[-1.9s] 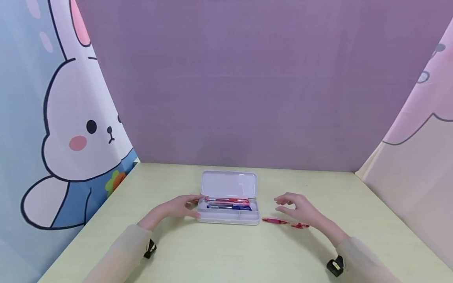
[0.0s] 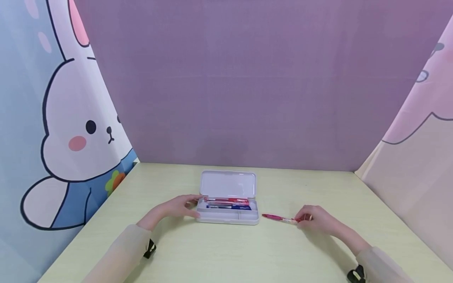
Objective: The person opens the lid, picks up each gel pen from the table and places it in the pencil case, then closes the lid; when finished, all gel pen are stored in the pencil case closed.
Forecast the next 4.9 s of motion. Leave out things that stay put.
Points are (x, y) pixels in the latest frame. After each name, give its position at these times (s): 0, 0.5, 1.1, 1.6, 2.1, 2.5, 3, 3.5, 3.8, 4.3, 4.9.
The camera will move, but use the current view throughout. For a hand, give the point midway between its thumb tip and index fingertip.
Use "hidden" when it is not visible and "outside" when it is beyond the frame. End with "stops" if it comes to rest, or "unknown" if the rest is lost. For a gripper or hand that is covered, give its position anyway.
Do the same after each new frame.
pink-red gel pen: (285, 219) (283, 210) (264, 202) (244, 200) (231, 203) (228, 206) stops
right hand: (296, 223) (294, 212) (274, 204) (256, 200) (241, 203) (238, 206) (239, 205) (242, 195) (244, 184) (248, 177) (254, 183)

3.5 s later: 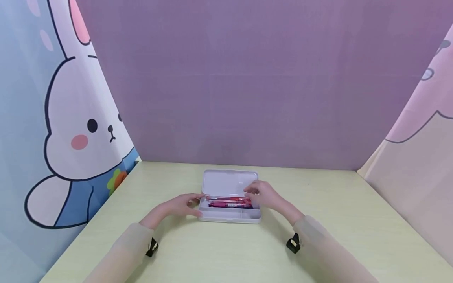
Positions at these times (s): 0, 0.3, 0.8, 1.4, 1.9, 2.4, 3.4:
right hand: (244, 194) (246, 183) (250, 176) (256, 183) (255, 204) (254, 208) unknown

